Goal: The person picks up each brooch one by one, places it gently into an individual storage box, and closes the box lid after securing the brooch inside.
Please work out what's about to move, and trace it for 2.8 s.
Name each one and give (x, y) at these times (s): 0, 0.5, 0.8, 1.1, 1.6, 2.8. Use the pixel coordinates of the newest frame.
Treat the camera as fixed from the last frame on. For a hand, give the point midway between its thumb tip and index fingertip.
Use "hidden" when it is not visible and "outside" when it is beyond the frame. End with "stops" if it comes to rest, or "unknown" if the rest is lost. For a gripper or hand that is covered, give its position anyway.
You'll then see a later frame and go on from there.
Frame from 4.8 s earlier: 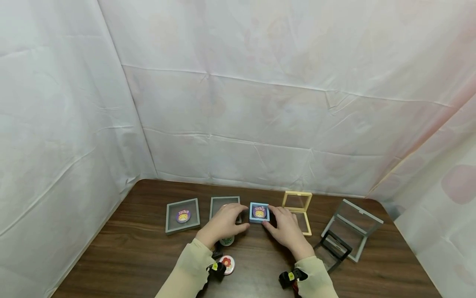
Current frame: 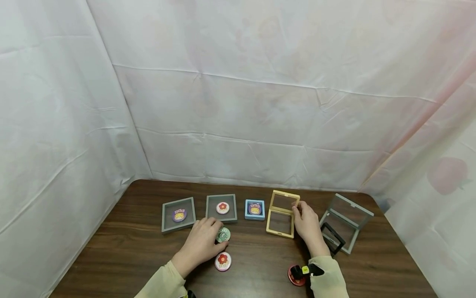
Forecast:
round green brooch: (223, 235) (224, 234) (223, 235) (224, 235) (223, 236) (247, 220)
left hand: (223, 237) (222, 238) (223, 238) (223, 238) (223, 240) (247, 222)

